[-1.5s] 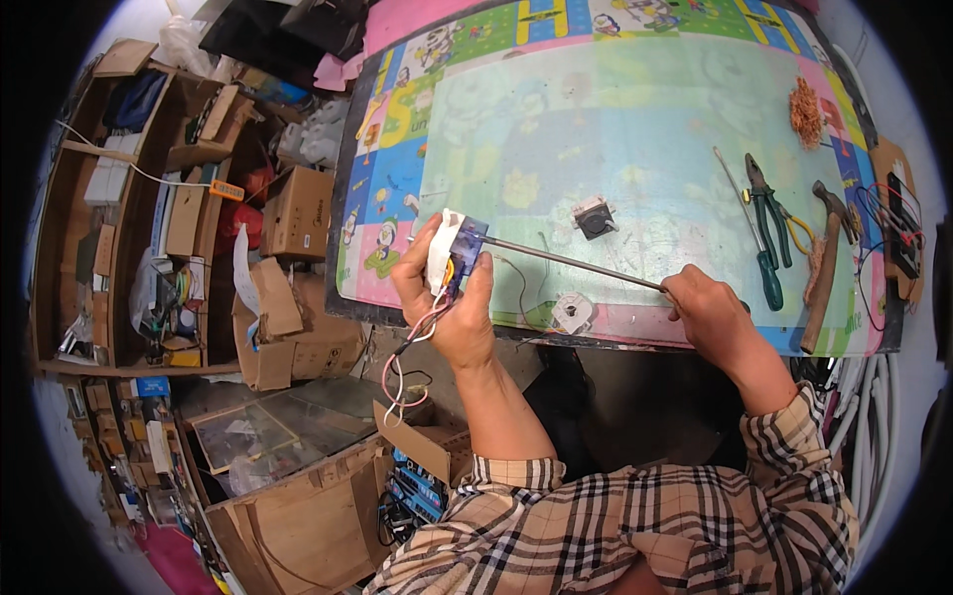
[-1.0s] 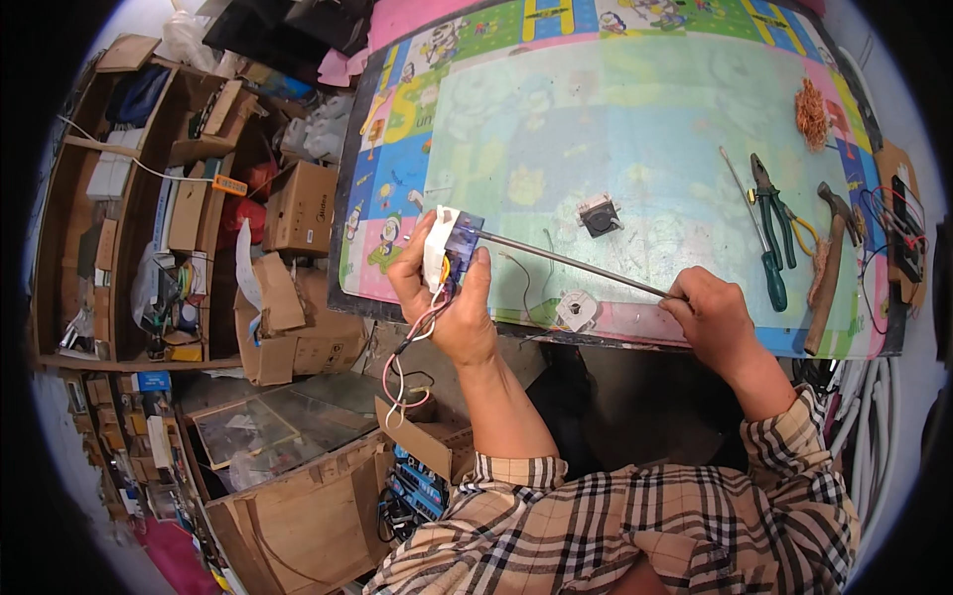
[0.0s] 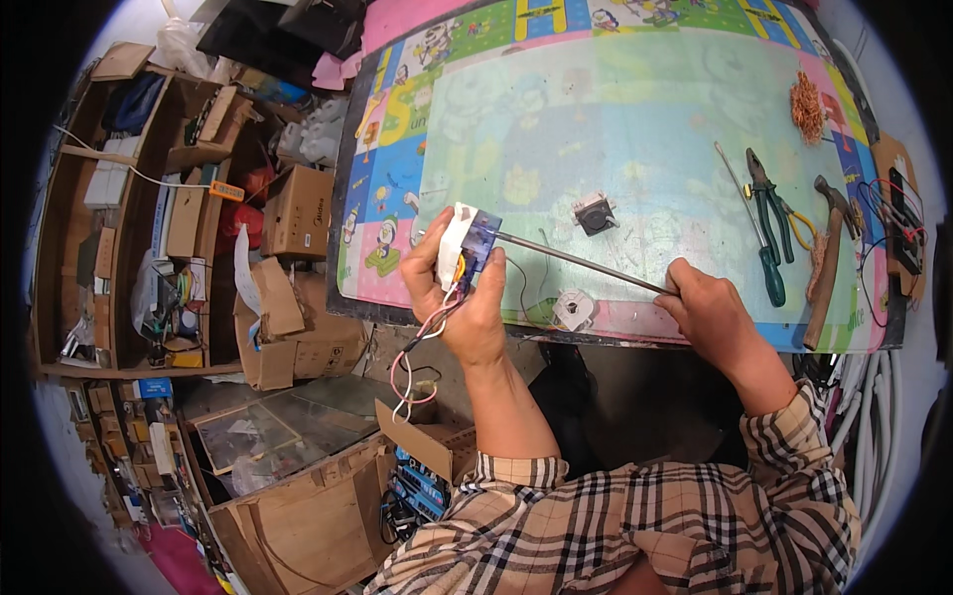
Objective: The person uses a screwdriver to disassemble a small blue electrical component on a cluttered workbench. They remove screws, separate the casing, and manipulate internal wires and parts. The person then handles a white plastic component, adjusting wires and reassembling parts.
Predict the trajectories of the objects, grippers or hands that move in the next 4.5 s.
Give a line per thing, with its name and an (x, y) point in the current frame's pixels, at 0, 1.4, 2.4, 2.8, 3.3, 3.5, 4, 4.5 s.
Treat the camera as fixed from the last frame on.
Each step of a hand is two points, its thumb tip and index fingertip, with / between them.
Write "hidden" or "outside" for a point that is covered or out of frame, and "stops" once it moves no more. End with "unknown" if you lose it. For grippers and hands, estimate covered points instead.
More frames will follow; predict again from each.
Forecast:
long screwdriver with red and black handle: (640, 283) (655, 242) (644, 259) (642, 272) (653, 257) (655, 257) (655, 259) (646, 281)
translucent blue plastic cover: (479, 241) (511, 213) (513, 218) (499, 215) (495, 214) (495, 214) (499, 211) (508, 211)
white plastic mechanism base with wires: (453, 245) (488, 214) (526, 247) (506, 247) (468, 223) (464, 222) (471, 217) (482, 217)
left hand: (500, 251)/(441, 228) (527, 212)/(489, 194) (484, 212)/(504, 203) (474, 222)/(480, 212) (506, 231)/(478, 204) (511, 232)/(476, 201) (518, 230)/(469, 194) (511, 233)/(478, 186)
right hand: (665, 300)/(679, 293) (678, 259)/(683, 257) (671, 279)/(655, 257) (667, 282)/(655, 268) (682, 274)/(670, 254) (683, 273)/(671, 254) (683, 274)/(672, 257) (665, 293)/(662, 295)

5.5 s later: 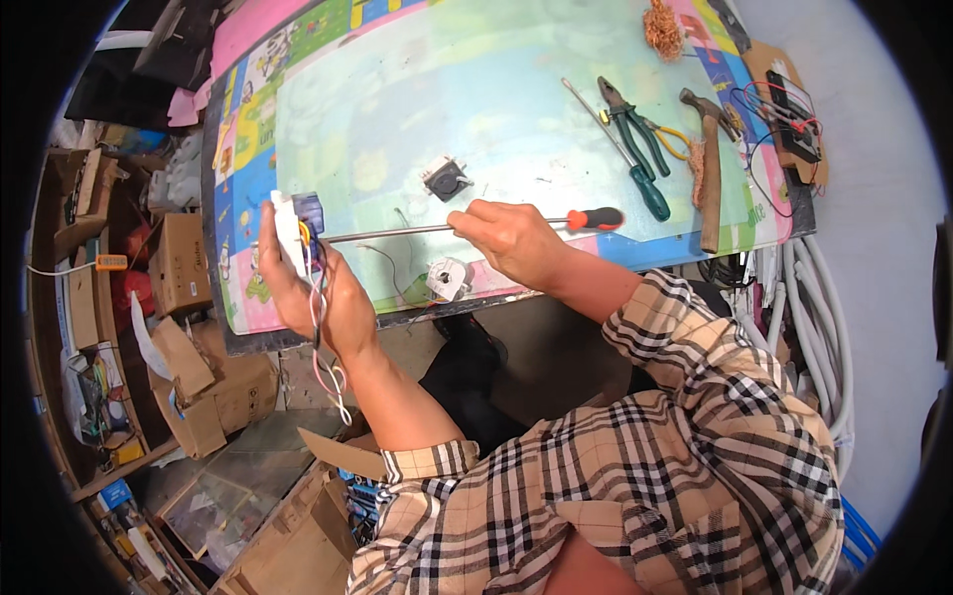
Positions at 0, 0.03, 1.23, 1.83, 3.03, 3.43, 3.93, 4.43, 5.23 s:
long screwdriver with red and black handle: (447, 226) (443, 226) (449, 322) (512, 329) (529, 277) (526, 280) (550, 210) (551, 197) (563, 179)
translucent blue plastic cover: (310, 219) (309, 217) (257, 275) (353, 272) (355, 189) (359, 189) (370, 183) (366, 184) (375, 177)
white plastic mechanism base with wires: (289, 231) (288, 230) (225, 286) (329, 271) (335, 191) (340, 192) (355, 193) (351, 192) (359, 185)
left hand: (319, 244)/(266, 208) (318, 245)/(262, 209) (274, 293)/(213, 271) (358, 291)/(328, 246) (368, 194)/(338, 171) (368, 193)/(339, 172) (378, 183)/(350, 175) (375, 184)/(346, 176) (385, 179)/(357, 169)
right hand: (473, 236)/(459, 225) (469, 236)/(454, 223) (470, 341)/(479, 334) (568, 412)/(566, 382) (653, 371)/(634, 345) (650, 383)/(637, 350) (769, 268)/(743, 256) (779, 259)/(764, 224) (813, 223)/(799, 141)

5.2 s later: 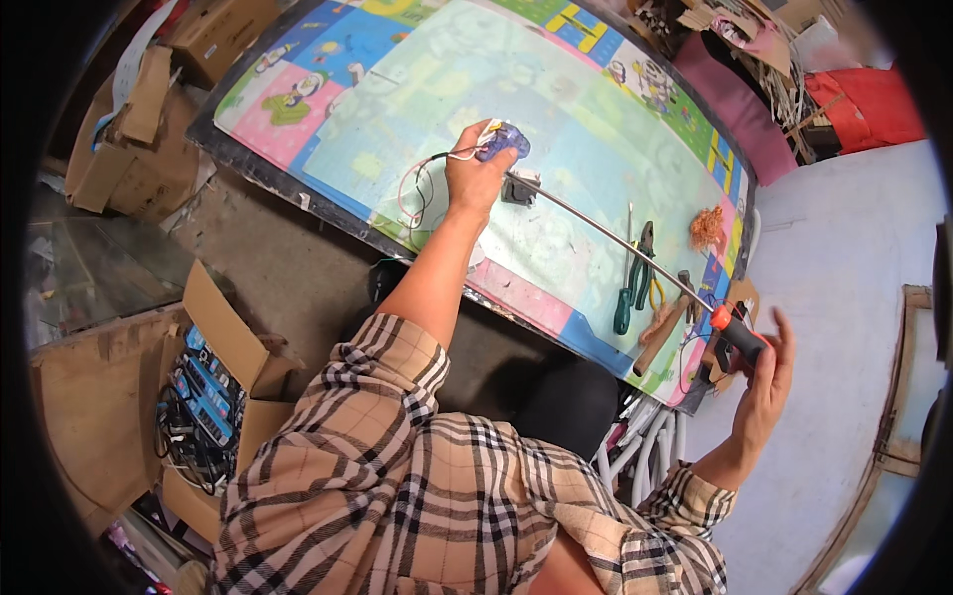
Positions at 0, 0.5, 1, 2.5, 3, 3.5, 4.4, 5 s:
long screwdriver with red and black handle: (643, 257) (619, 276) (624, 278) (649, 274) (645, 266) (637, 257) (611, 196) (691, 230)
translucent blue plastic cover: (506, 141) (507, 147) (514, 162) (511, 158) (514, 160) (517, 162) (481, 166) (545, 205)
white plastic mechanism base with wires: (488, 134) (490, 140) (502, 151) (493, 146) (496, 148) (500, 149) (462, 177) (524, 211)
left hand: (517, 151)/(496, 122) (516, 158)/(498, 128) (525, 170)/(511, 138) (513, 166)/(501, 133) (517, 169)/(505, 135) (520, 169)/(507, 136) (477, 154)/(471, 146) (530, 173)/(543, 184)
right hand: (774, 343)/(775, 313) (685, 358)/(678, 322) (625, 298)/(628, 299) (601, 271)/(605, 277) (591, 259)/(592, 267) (575, 254)/(577, 253) (576, 203)/(583, 200) (534, 233)/(566, 201)

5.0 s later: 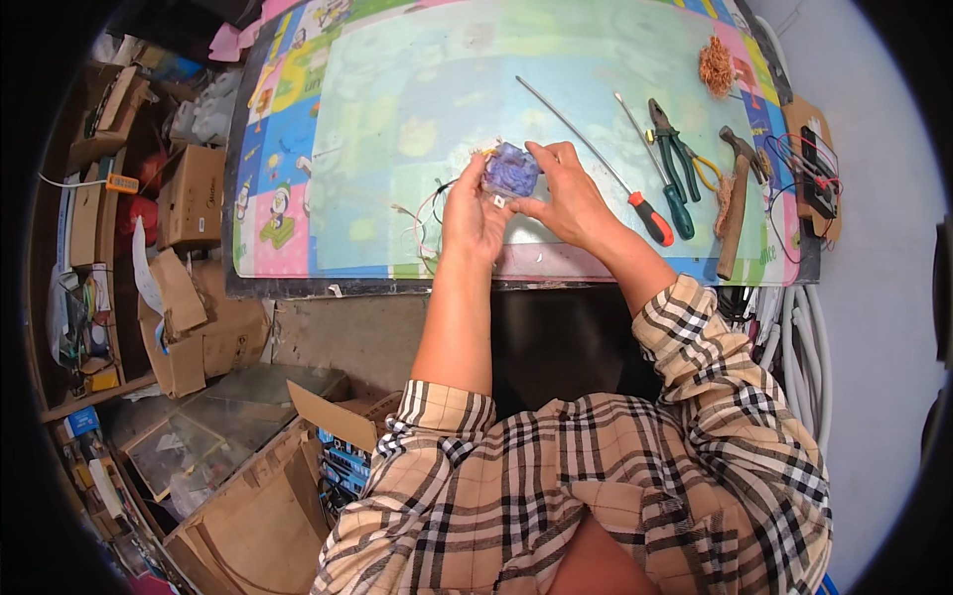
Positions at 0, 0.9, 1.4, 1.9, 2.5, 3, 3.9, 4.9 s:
translucent blue plastic cover: (512, 171) (547, 163) (546, 164) (551, 173) (548, 183) (546, 179) (548, 168) (559, 148)
white plastic mechanism base with wires: (496, 190) (527, 170) (524, 170) (531, 177) (531, 184) (527, 180) (520, 173) (500, 161)
left hand: (474, 156)/(497, 154) (532, 171)/(526, 143) (531, 172)/(526, 147) (537, 184)/(528, 157) (535, 196)/(532, 167) (534, 191)/(529, 163) (520, 179)/(516, 154) (472, 163)/(494, 128)
right hand: (519, 204)/(532, 151) (544, 193)/(552, 157) (541, 194)/(550, 165) (544, 202)/(549, 165) (544, 213)/(550, 170) (544, 207)/(547, 167) (549, 182)/(542, 152) (571, 165)/(548, 124)

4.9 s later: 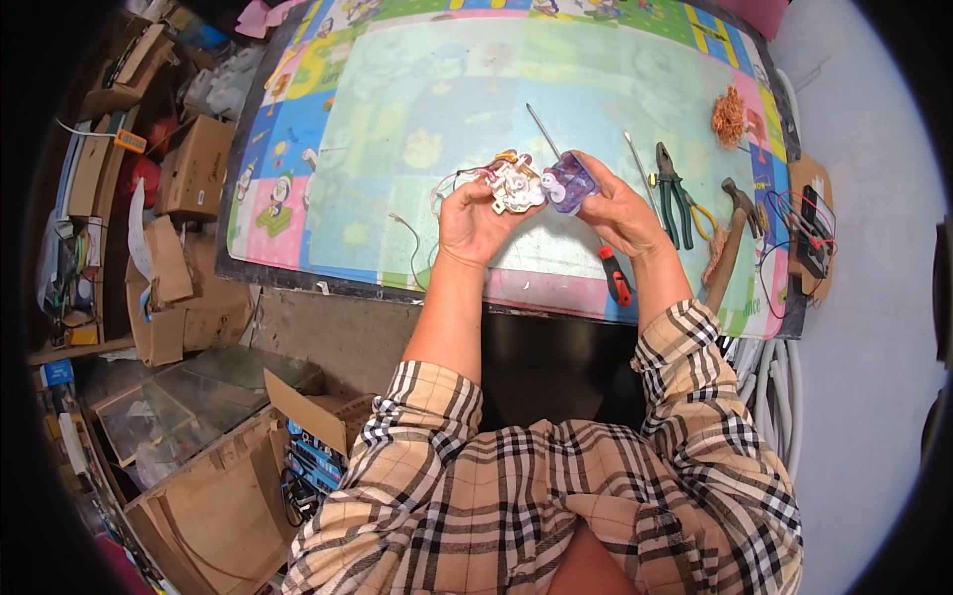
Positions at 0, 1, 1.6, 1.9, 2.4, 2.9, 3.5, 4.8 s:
translucent blue plastic cover: (572, 181) (577, 178) (576, 184) (573, 184) (568, 213) (595, 186) (593, 199) (612, 184)
white plastic mechanism base with wires: (515, 186) (509, 183) (520, 207) (514, 223) stops
small white plastic gears: (552, 187) (559, 173) (559, 181) (558, 182) (541, 210) (575, 192) (550, 208) (542, 203)
left hand: (488, 184)/(513, 153) (497, 180)/(515, 154) (522, 205)/(511, 192) (494, 208)/(473, 203) (529, 189)/(557, 185) (544, 197)/(556, 181) (581, 216)/(575, 201) (537, 182)/(560, 176)
right hand: (581, 200)/(565, 156) (583, 211)/(578, 152) (581, 220)/(578, 158) (577, 220)/(576, 160) (578, 237)/(558, 181) (596, 221)/(592, 156) (589, 241)/(580, 169) (625, 210)/(605, 150)

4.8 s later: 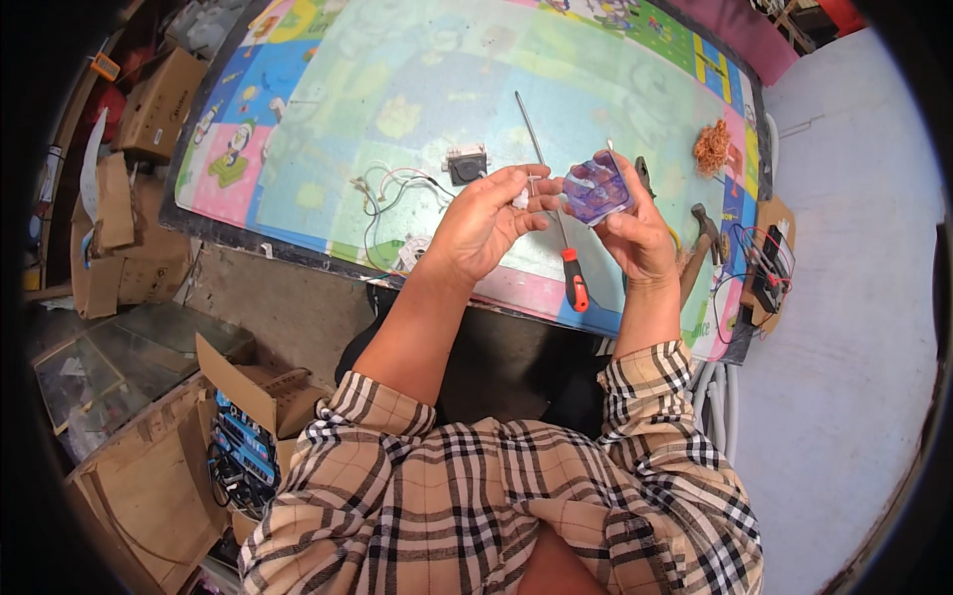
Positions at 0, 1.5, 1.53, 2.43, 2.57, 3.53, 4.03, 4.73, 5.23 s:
long screwdriver with red and black handle: (558, 217) (558, 217) (558, 217) (558, 217) (558, 217) (566, 204) (573, 199) (586, 190) (591, 196)
translucent blue plastic cover: (596, 189) (593, 192) (591, 193) (525, 212) (531, 218) (537, 221) (537, 221) (537, 221) hidden
small white plastic gears: (521, 195) (503, 192) (502, 192) (481, 192) (485, 194) (489, 181) (499, 188) (474, 186) (442, 200)
left hand: (522, 172)/(545, 170) (508, 165)/(516, 168) (507, 164)/(513, 167) (483, 161)/(495, 158) (486, 165)/(497, 162) (493, 180)/(494, 166) (483, 166)/(510, 164) (469, 173)/(481, 166) (448, 182)/(454, 174)
right hand: (610, 219)/(597, 154) (619, 217)/(589, 157) (614, 217)/(585, 160) (523, 237)/(537, 190) (536, 213)/(542, 189) (560, 228)/(566, 229) (586, 225)/(584, 229) (577, 217)/(579, 214) (510, 229)/(498, 188)

